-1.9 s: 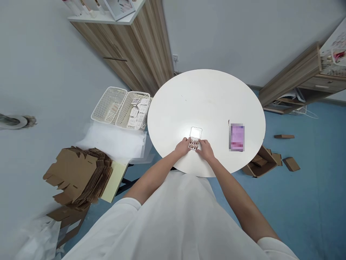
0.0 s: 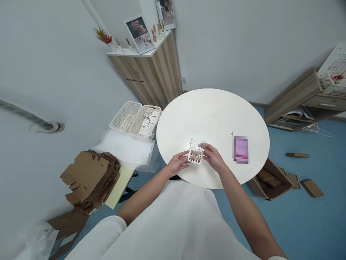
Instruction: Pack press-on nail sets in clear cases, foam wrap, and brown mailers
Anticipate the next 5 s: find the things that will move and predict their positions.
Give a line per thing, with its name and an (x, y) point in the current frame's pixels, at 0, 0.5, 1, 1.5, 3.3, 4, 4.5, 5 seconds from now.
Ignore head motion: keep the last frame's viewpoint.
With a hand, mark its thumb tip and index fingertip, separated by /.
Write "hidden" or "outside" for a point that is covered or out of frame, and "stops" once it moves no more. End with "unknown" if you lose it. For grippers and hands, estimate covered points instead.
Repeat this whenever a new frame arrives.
card of press-on nails: (195, 156) (196, 155) (191, 154) (175, 146) (162, 128) stops
clear plastic case: (196, 152) (195, 155) (191, 154) (175, 147) (162, 128) stops
left hand: (188, 158)/(189, 152) (188, 156)/(189, 151) (186, 159)/(185, 157) (171, 151)/(171, 149) (158, 166)/(158, 161) (138, 179)/(139, 171) (125, 169)/(126, 164) (130, 158)/(130, 152)
right hand: (204, 149)/(201, 146) (203, 158)/(202, 153) (196, 157)/(198, 153) (178, 149)/(183, 147) (168, 154)/(171, 150) (149, 166)/(151, 163) (131, 165)/(135, 160) (135, 151)/(135, 143)

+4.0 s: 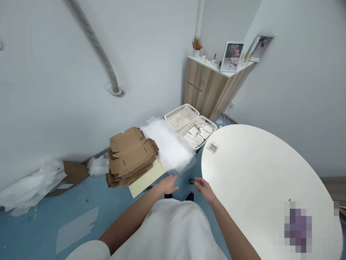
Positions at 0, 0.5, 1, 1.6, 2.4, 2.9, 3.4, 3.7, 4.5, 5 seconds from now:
white foam wrap sheet: hidden hidden hidden hidden (166, 142) (166, 142) (166, 143) (170, 142) (206, 166) (236, 189)
left hand: (179, 190)/(179, 179) (168, 170)/(167, 163) (172, 159)/(170, 151) (169, 148)/(169, 150) (166, 149)/(169, 150) (172, 150)/(172, 151) (172, 151)/(171, 149) (172, 151)/(166, 148) (192, 165)/(192, 163) (223, 180)/(222, 173)
right hand: (196, 184)/(195, 180) (175, 169)/(177, 165) (176, 154)/(177, 146) (171, 156)/(167, 149) (177, 140)/(177, 136) (173, 151)/(173, 150) (176, 143)/(175, 142) (176, 137)/(175, 136) (222, 173)/(222, 170) (260, 208)/(263, 208)

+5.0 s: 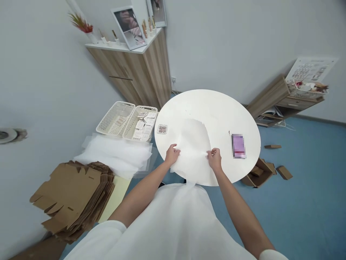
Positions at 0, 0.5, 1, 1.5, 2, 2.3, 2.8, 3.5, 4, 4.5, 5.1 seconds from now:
card of press-on nails: (162, 129) (162, 129) (162, 129) (162, 129) (162, 129) (168, 133) (180, 141) (199, 154) (199, 154) (199, 154) hidden
clear plastic case: (162, 129) (162, 129) (162, 129) (162, 129) (163, 128) (166, 130) (197, 149) (201, 151) stops
left hand: (179, 151)/(177, 145) (186, 149)/(184, 144) (189, 159)/(190, 151) (181, 148)/(178, 141) (164, 138)/(158, 131) (165, 140)/(161, 132) (190, 158)/(191, 149) (188, 167)/(189, 157) (187, 166)/(188, 161) (185, 156)/(185, 158) (195, 162)/(197, 154)
right hand: (209, 152)/(212, 151) (214, 153)/(212, 151) (208, 158)/(206, 153) (200, 149)/(199, 144) (167, 135)/(168, 130) (169, 137)/(169, 132) (204, 155)/(202, 151) (202, 173)/(200, 166) (204, 164)/(204, 167) (205, 156)/(205, 159) (205, 155)/(204, 156)

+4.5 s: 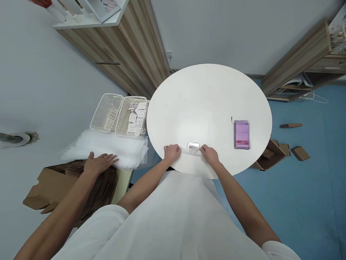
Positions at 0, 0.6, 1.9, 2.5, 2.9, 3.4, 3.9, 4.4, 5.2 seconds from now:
left hand: (179, 150)/(180, 152) (190, 156)/(193, 147) (189, 158)/(193, 150) (188, 149)/(189, 143) (185, 144)/(183, 147) (180, 144)/(178, 139) (191, 156)/(194, 148) (189, 153)/(194, 146) (186, 160)/(193, 149)
right hand: (202, 149)/(202, 152) (201, 148)/(201, 148) (196, 159)/(195, 152) (196, 147)/(197, 149) (201, 147)/(200, 144) (210, 147)/(208, 141) (203, 157)/(204, 152) (204, 148)/(215, 145) (196, 155)/(195, 151)

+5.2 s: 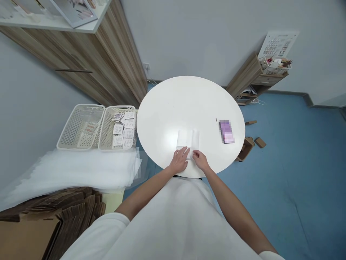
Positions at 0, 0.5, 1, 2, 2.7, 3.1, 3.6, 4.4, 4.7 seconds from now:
white foam wrap sheet: (188, 144) (188, 147) (180, 149) stops
left hand: (186, 162)/(191, 150) (183, 167)/(190, 157) (175, 160)/(168, 153) (185, 169)/(186, 161) (179, 165)/(182, 153) (177, 168)/(182, 155) (177, 156)/(177, 153) (180, 155)/(175, 149) (180, 156)/(174, 150)
right hand: (194, 156)/(192, 152) (196, 157)/(197, 150) (189, 161)/(188, 153) (185, 157)/(184, 156) (186, 161)/(186, 153) (184, 168)/(180, 155) (185, 152)/(184, 155) (188, 158)/(189, 148) (189, 157)/(190, 148)

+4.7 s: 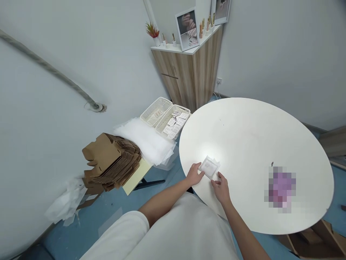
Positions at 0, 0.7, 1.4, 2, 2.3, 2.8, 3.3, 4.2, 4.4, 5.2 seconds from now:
white foam wrap sheet: (209, 168) (196, 146) (189, 131) stops
left hand: (204, 173)/(202, 163) (193, 152)/(191, 145) (185, 143)/(185, 133) (185, 146)/(185, 136) (186, 150)/(186, 140) (182, 162)/(183, 157) (161, 177)/(162, 169) (111, 167)/(114, 168) (109, 167)/(114, 168) (96, 172)/(101, 169)
right hand: (213, 180)/(219, 172) (198, 152)/(202, 148) (189, 137)/(194, 134) (190, 142)/(197, 140) (194, 156)/(198, 154) (194, 168)/(196, 165) (183, 169)/(184, 165) (122, 151)/(122, 147) (118, 149)/(119, 144) (100, 157)/(114, 142)

